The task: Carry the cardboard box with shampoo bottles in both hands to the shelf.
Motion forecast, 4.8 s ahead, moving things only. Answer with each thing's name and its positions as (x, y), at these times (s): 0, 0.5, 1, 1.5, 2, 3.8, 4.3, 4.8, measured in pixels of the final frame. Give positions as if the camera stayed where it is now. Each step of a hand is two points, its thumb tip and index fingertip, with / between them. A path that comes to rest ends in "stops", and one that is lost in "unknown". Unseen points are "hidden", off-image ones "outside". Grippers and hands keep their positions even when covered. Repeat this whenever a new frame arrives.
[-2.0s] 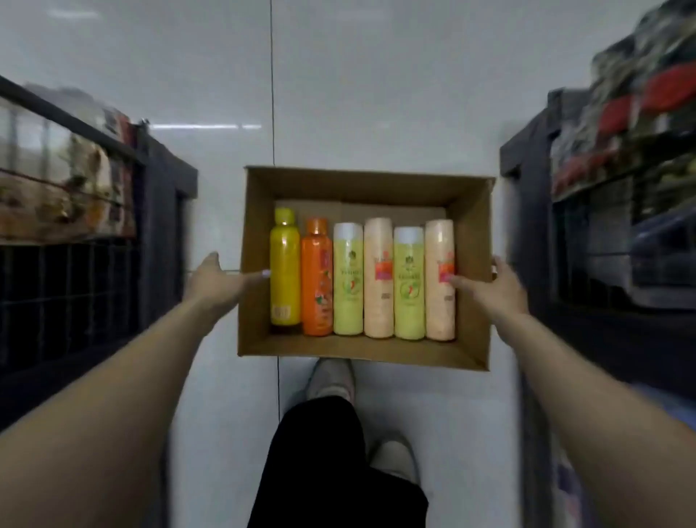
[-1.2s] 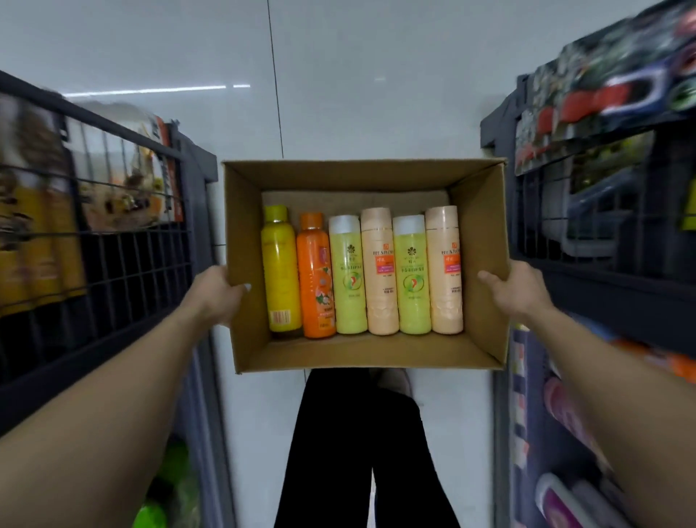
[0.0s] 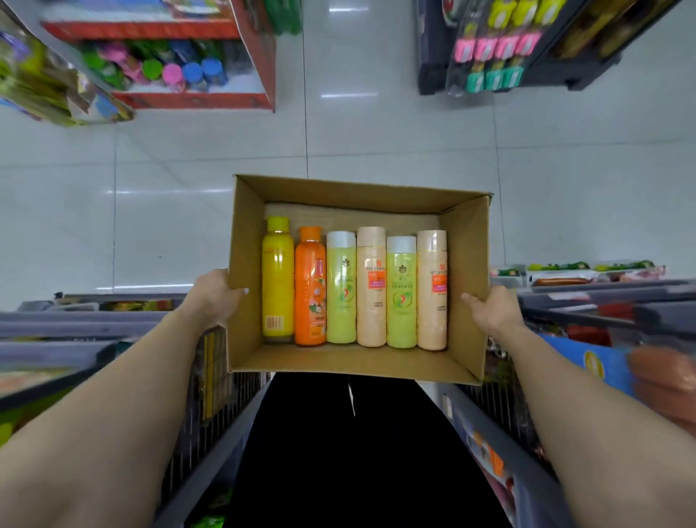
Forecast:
open cardboard box: (358, 279) (349, 145) (329, 23) outside outside (368, 12) (358, 15) (365, 29)
yellow shampoo bottle: (277, 280) (267, 143) (251, 42) outside outside (345, 0) (339, 5) (345, 20)
orange shampoo bottle: (310, 286) (298, 152) (283, 41) outside outside (354, 3) (346, 7) (351, 21)
light green bottle with white cap: (340, 287) (328, 152) (312, 32) outside outside (364, 9) (354, 14) (358, 28)
peach bottle with orange label: (371, 286) (358, 154) (342, 26) outside outside (374, 17) (362, 22) (365, 36)
light green bottle with white cap: (401, 292) (388, 162) (371, 30) outside outside (380, 26) (367, 31) (370, 45)
peach bottle with orange label: (432, 290) (419, 164) (402, 25) outside outside (390, 28) (375, 33) (378, 48)
left hand: (247, 287)/(240, 290) (230, 130)/(233, 140) (216, 22)/(217, 28) outside outside outside outside outside
right hand: (463, 292)/(472, 302) (454, 174)/(465, 185) (436, 33)/(446, 47) outside outside (394, 55)/(396, 65) (380, 58)/(382, 67) (383, 73)/(386, 82)

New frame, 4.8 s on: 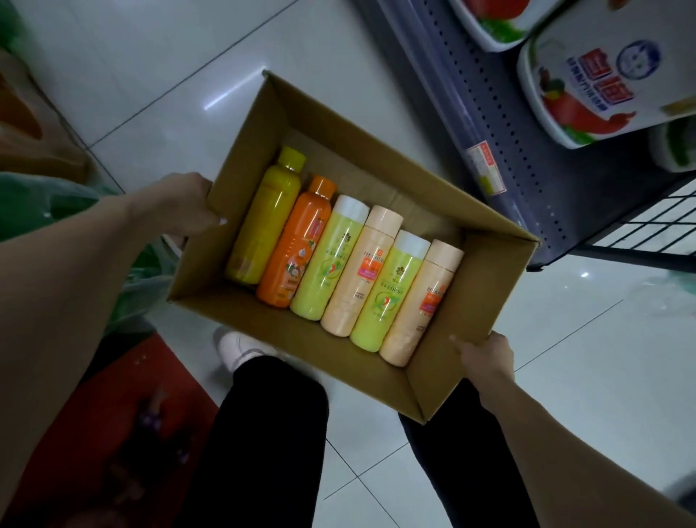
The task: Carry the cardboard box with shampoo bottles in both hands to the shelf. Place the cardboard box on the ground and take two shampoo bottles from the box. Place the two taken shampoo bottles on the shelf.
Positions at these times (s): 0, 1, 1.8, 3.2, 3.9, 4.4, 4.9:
open cardboard box: (348, 250) (330, 230) stops
light green bottle with white cap: (389, 292) (393, 284) (390, 279) (370, 290) (504, 220) hidden hidden
peach bottle with orange label: (421, 304) (417, 301) (415, 303) (409, 301) (682, 318) hidden hidden
left hand: (218, 217)/(211, 214) (396, 303)/(376, 286) (384, 310)/(371, 273) (383, 315)/(365, 274) (613, 422)/(459, 164) unknown
right hand: (455, 335)/(463, 337) (400, 306)/(415, 306) (391, 311)/(410, 303) (387, 306)/(413, 297) (633, 394)/(621, 233) unknown

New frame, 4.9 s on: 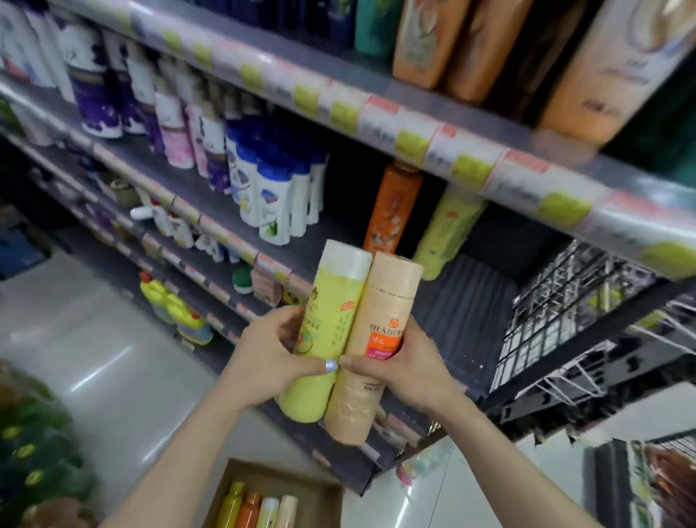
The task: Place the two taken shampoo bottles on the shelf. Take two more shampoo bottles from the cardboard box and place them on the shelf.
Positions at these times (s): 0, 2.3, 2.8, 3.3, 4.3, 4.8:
light green bottle with white cap: (268, 514) (268, 514) (268, 514) (268, 514) (268, 514) outside
peach bottle with orange label: (286, 514) (286, 514) (286, 514) (286, 514) (286, 514) outside
light green bottle with white cap: (324, 331) (445, 225) (455, 216) (449, 225) hidden hidden
peach bottle with orange label: (373, 348) hidden hidden (510, 232) hidden hidden
left hand: (337, 374)/(327, 320) (442, 269)/(414, 229) (442, 269)/(413, 228) (423, 285)/(391, 234) outside/(248, 526) outside/(259, 520)

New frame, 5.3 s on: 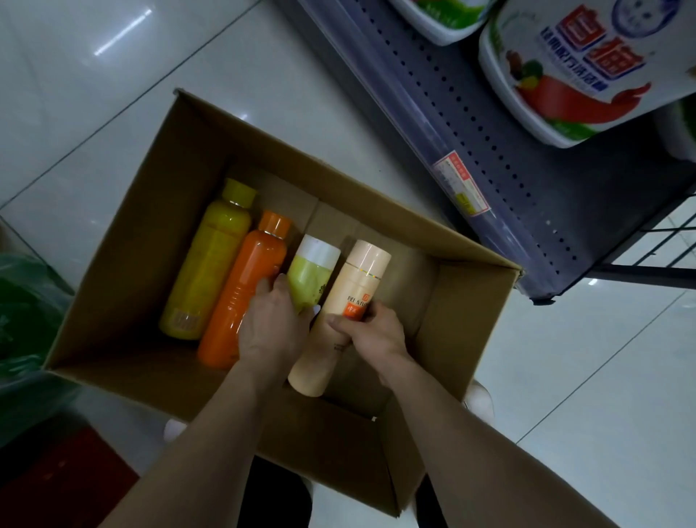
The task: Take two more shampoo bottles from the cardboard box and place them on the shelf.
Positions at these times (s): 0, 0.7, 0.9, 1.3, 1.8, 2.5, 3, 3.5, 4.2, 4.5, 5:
light green bottle with white cap: (302, 292) (301, 317) (299, 317) (246, 316) hidden hidden hidden hidden hidden hidden hidden
peach bottle with orange label: (339, 318) (358, 327) (371, 332) (415, 339) hidden hidden hidden hidden hidden hidden hidden
left hand: (315, 302)/(287, 275) (321, 328)/(293, 291) (322, 329)/(295, 292) (295, 360)/(257, 260) unknown
right hand: (326, 320)/(350, 302) (337, 333)/(370, 306) (351, 340)/(376, 313) (389, 379)/(430, 302) unknown

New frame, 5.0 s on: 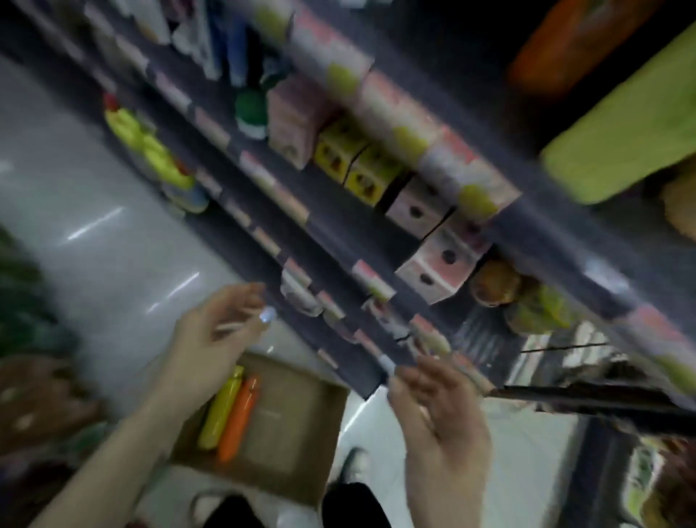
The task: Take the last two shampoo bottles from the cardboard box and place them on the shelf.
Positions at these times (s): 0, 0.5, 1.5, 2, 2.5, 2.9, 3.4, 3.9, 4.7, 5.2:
yellow shampoo bottle: (221, 408) (221, 408) (245, 396) (258, 392) (259, 399) (251, 437) hidden hidden outside outside
orange shampoo bottle: (238, 419) (238, 419) (270, 410) (273, 411) (286, 413) (299, 416) (381, 456) hidden hidden outside
left hand: (287, 318)/(276, 292) (236, 408)/(225, 395) (243, 408)/(224, 405) (264, 410)/(247, 404) (266, 428)/(253, 416) (271, 409)/(254, 394) (288, 449)/(259, 380) unknown
right hand: (386, 387)/(410, 368) (265, 413)/(273, 407) (261, 416)/(282, 397) (267, 418)/(282, 401) (281, 422)/(293, 399) (293, 422)/(305, 385) (342, 419)/(367, 340) unknown

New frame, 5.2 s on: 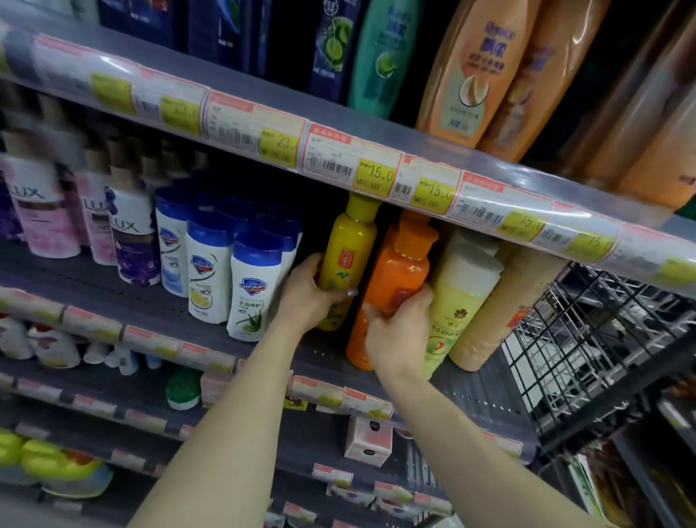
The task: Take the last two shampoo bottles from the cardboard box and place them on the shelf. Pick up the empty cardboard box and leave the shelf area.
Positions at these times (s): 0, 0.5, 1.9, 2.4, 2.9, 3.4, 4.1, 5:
orange shampoo bottle: (389, 292) (396, 274) (393, 288) (393, 289) (393, 291) (393, 289) hidden hidden
left hand: (359, 291)/(338, 257) (360, 287)/(340, 254) (361, 293)/(343, 260) (362, 299)/(344, 270) (372, 302)/(348, 277) (272, 416)/(272, 396) outside outside
right hand: (365, 307)/(407, 285) (368, 293)/(414, 272) (385, 301)/(419, 284) (386, 312)/(421, 284) (378, 322)/(407, 302) (362, 449)/(373, 443) outside outside

